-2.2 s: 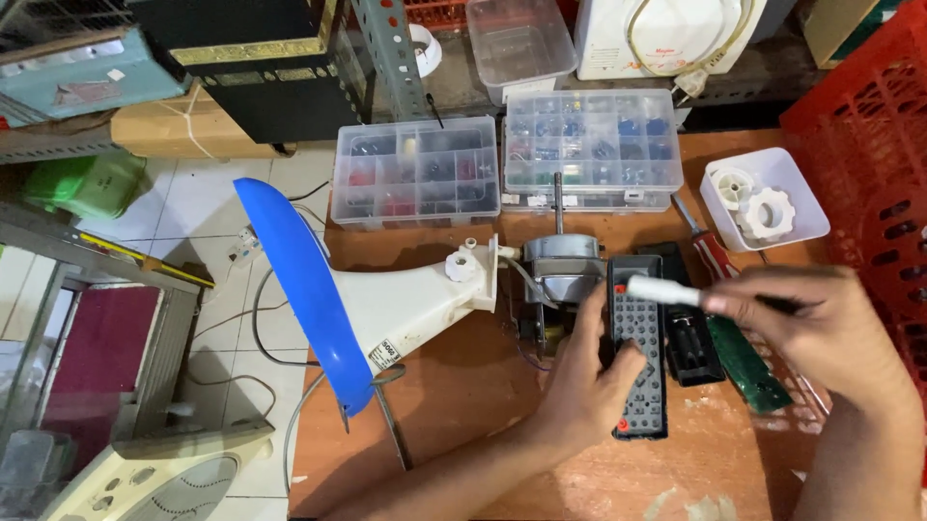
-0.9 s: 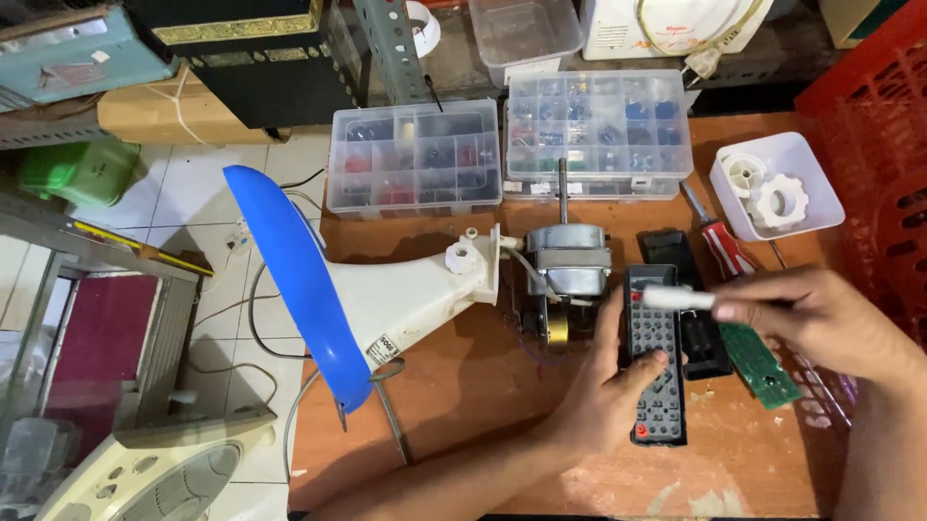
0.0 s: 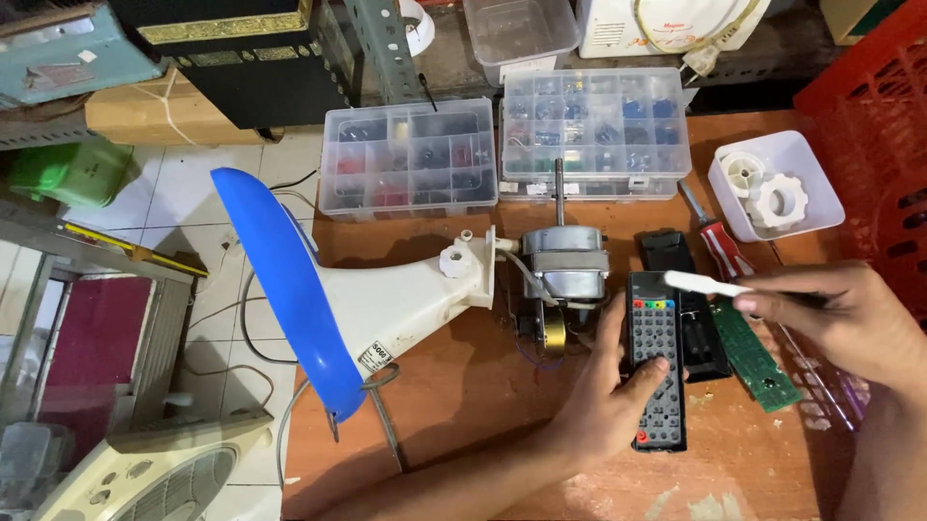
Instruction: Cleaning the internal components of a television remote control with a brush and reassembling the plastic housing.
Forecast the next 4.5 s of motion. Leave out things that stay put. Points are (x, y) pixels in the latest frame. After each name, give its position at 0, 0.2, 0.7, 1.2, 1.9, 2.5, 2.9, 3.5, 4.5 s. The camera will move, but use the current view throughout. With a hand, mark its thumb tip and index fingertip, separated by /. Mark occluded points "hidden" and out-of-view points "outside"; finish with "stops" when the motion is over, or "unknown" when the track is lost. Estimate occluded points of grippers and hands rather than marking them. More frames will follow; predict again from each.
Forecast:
white toothbrush: (736, 291) (722, 316) (733, 278) (741, 351) (737, 338) (733, 324) (747, 308) (762, 262) (720, 313)
remote front housing with keypad: (656, 360) (652, 355) (648, 357) (650, 354) (659, 329) (664, 308) (685, 314) (710, 329) (660, 402)
left hand: (665, 362)/(629, 292) (660, 357)/(617, 291) (660, 353)/(629, 288) (659, 360)/(614, 291) (651, 352)/(628, 294) (654, 351)/(639, 285) (658, 364)/(653, 298) (660, 359)/(668, 323) (658, 357)/(667, 349)
right hand: (744, 310)/(729, 285) (738, 338)/(715, 324) (735, 295)/(720, 294) (755, 369)/(727, 361) (757, 355)/(732, 343) (753, 343)/(728, 328) (755, 336)/(733, 321) (754, 316)/(742, 298) (731, 323)/(710, 310)

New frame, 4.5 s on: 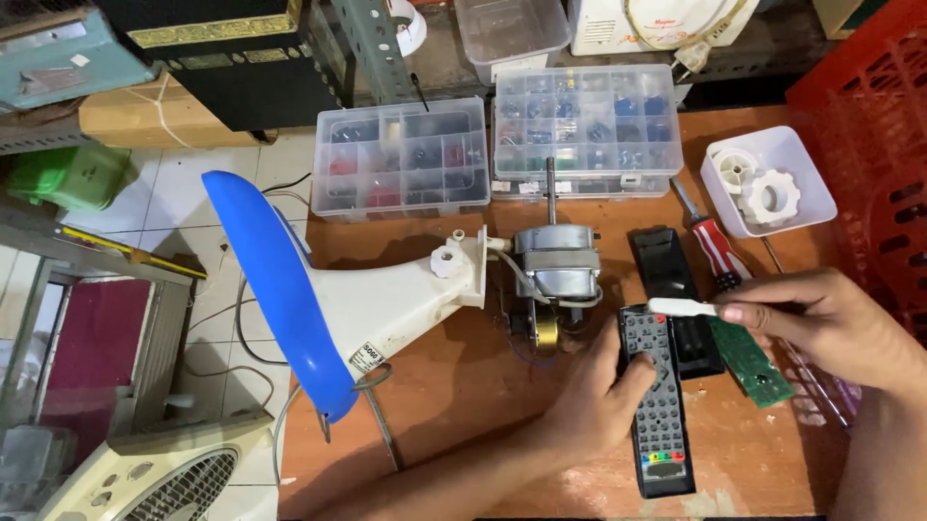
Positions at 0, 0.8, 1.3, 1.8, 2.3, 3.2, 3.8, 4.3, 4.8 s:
white toothbrush: (716, 310) (707, 298) (697, 312) (703, 236) (609, 276) stops
remote front housing with keypad: (655, 399) (650, 387) (655, 390) (660, 382) (652, 382) (646, 376) (641, 373) (652, 373) (644, 376)
green circuit board: (747, 359) (747, 359) (747, 359) (747, 359) (747, 359) (747, 359) (788, 351) (708, 341) (776, 334)
left hand: (653, 354)/(662, 346) (643, 345)/(644, 329) (655, 352)/(650, 317) (672, 364)/(605, 303) (656, 355)/(650, 313) (648, 345)/(606, 288) (645, 344)/(585, 297) (654, 348)/(589, 297) (642, 351)/(593, 297)
right hand: (727, 320)/(706, 307) (717, 313)/(704, 297) (705, 331)/(692, 315) (722, 279)/(712, 233) (680, 292)/(660, 274) (765, 328)/(754, 299) (762, 383)/(801, 332) (743, 362)/(715, 360) (772, 358)/(768, 322)

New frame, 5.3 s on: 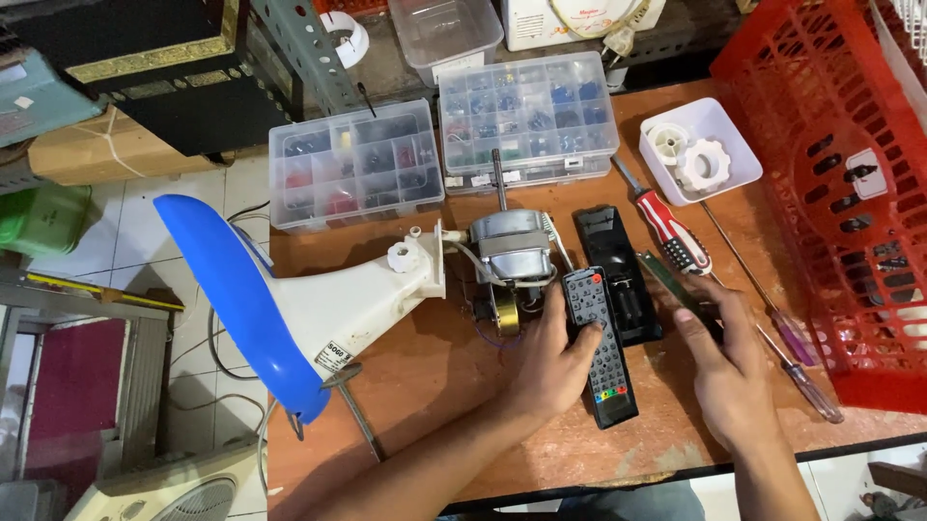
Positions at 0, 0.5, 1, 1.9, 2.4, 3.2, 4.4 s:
remote front housing with keypad: (600, 347) (606, 345) (598, 345) (620, 373) stops
green circuit board: (678, 294) (623, 247) (613, 252) (639, 287) (633, 285) (623, 281) (641, 304)
black remote back housing: (620, 274) (620, 274) (608, 267) (645, 313) (642, 309) (631, 309) (648, 329)
left hand: (601, 322)/(557, 276) (611, 325)/(563, 279) (596, 323)/(577, 302) (618, 327)/(599, 300) (619, 322)/(625, 305) (617, 318)/(606, 297) (627, 333)/(633, 324)
right hand: (685, 317)/(688, 281) (606, 273)/(630, 246) (612, 291)/(626, 247) (643, 355)/(643, 290) (652, 362)/(654, 302) (658, 343)/(652, 297) (650, 337)/(654, 285)

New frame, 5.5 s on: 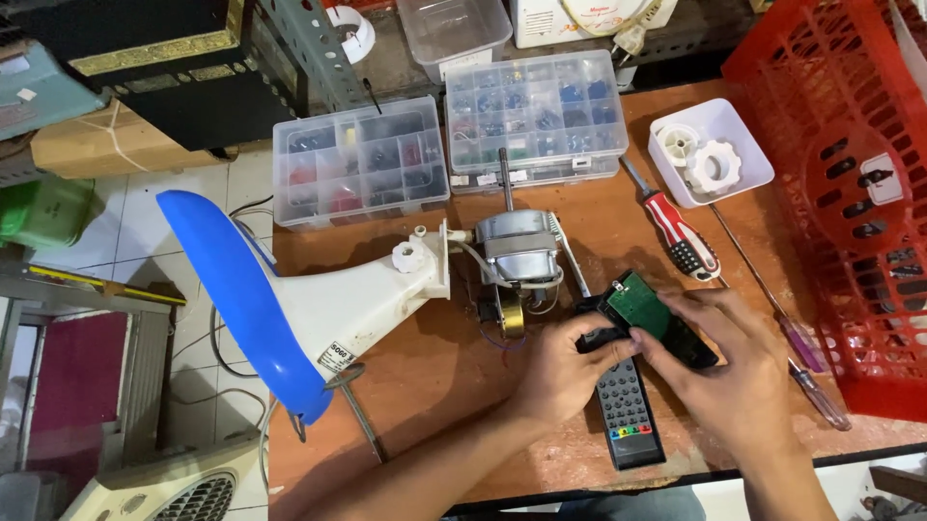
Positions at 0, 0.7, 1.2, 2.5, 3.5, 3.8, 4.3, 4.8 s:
remote front housing with keypad: (620, 388) (620, 388) (620, 388) (620, 388) (686, 464) (739, 397) (653, 353) (639, 357)
green circuit board: (640, 310) (644, 317) (641, 328) (637, 325) (613, 312) (624, 316) (614, 339) (620, 355)
black remote back housing: (658, 324) (653, 336) (650, 342) (645, 341) (625, 330) (631, 342) (618, 361) (616, 363)
left hand: (637, 351)/(634, 336) (644, 348)/(638, 338) (639, 349)/(638, 327) (640, 343)/(635, 328) (617, 328)/(608, 326) (626, 335)/(592, 299) (628, 342)/(592, 288) (619, 330)/(592, 293)
right hand: (640, 328)/(660, 296) (639, 340)/(651, 301) (655, 331)/(665, 293) (658, 363)/(649, 295) (711, 497)/(677, 487) (751, 426)/(734, 369) (652, 401)/(659, 332) (643, 400)/(640, 346)

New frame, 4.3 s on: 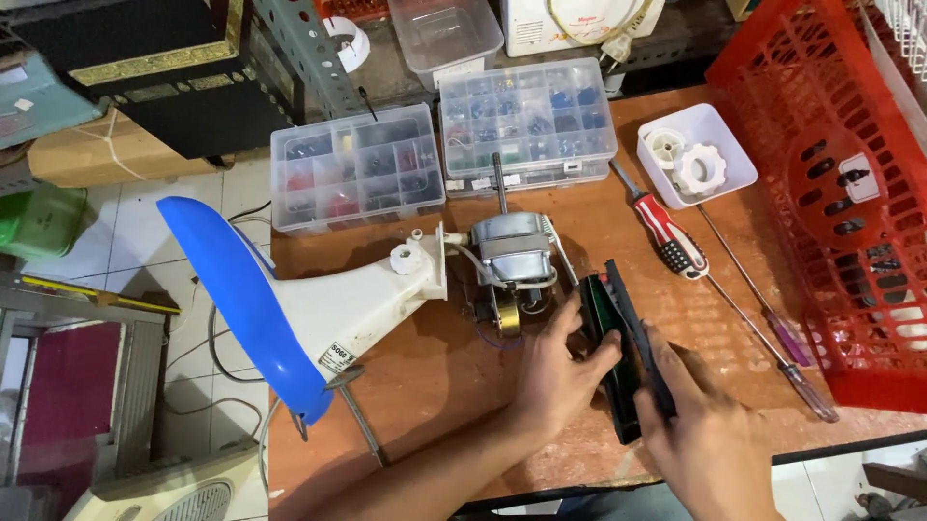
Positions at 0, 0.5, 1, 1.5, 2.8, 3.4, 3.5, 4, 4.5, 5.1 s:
remote front housing with keypad: (639, 340) (625, 344) (622, 346) (627, 341) (625, 342) (624, 364) (625, 364) (629, 359) (642, 365) (640, 362)
black remote back housing: (611, 357) (609, 360) (611, 359) (621, 353) (632, 339) (635, 360) (636, 360) (638, 356) (648, 362) (648, 355)
left hand: (620, 338)/(584, 287) (611, 326)/(585, 291) (596, 323)/(586, 285) (610, 330)/(589, 284) (609, 326)/(592, 287) (606, 326)/(603, 273) (611, 330)/(605, 275) (619, 335)/(607, 275) (639, 369)/(622, 285) (616, 328)/(616, 304)
right hand: (645, 396)/(650, 328) (636, 395)/(632, 342) (612, 392)/(628, 329) (625, 379)/(626, 325) (617, 408)/(657, 323) (635, 416)/(642, 349) (637, 413)/(640, 346) (640, 400)/(644, 339) (657, 417)/(661, 352) (651, 438)/(684, 377)

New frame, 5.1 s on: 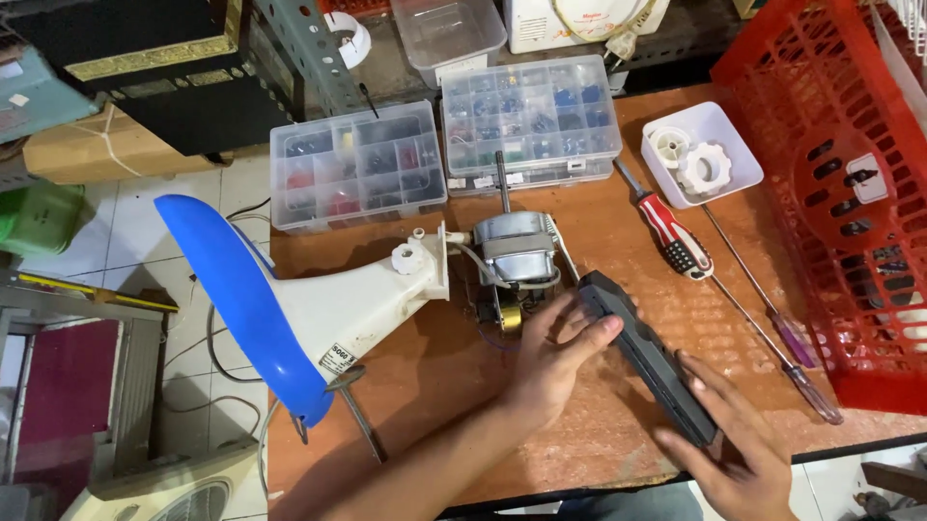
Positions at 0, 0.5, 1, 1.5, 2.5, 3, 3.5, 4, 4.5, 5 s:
remote front housing with keypad: (645, 363) (651, 344) (625, 328) (635, 338) (650, 344) (656, 353) (638, 341) (631, 335) (647, 344) (609, 357)
black remote back housing: (652, 356) (658, 338) (626, 335) (638, 334) (654, 335) (665, 336) (638, 330) (630, 326) (646, 335) (609, 357)
left hand: (620, 329)/(619, 305) (630, 342)/(633, 307) (632, 343)/(615, 307) (636, 362)/(629, 339) (640, 365)/(621, 350) (644, 367)/(628, 352) (633, 354)/(627, 332) (620, 348)/(616, 311) (621, 353)/(616, 324) (579, 315)/(602, 320)
right hand: (653, 439)/(688, 379) (662, 399)/(694, 356) (657, 387)/(655, 348) (671, 375)/(667, 339) (646, 353)/(630, 323) (634, 345)/(673, 335) (662, 348)/(646, 312) (645, 343)/(637, 314) (626, 358)/(624, 329) (608, 295)/(597, 303)

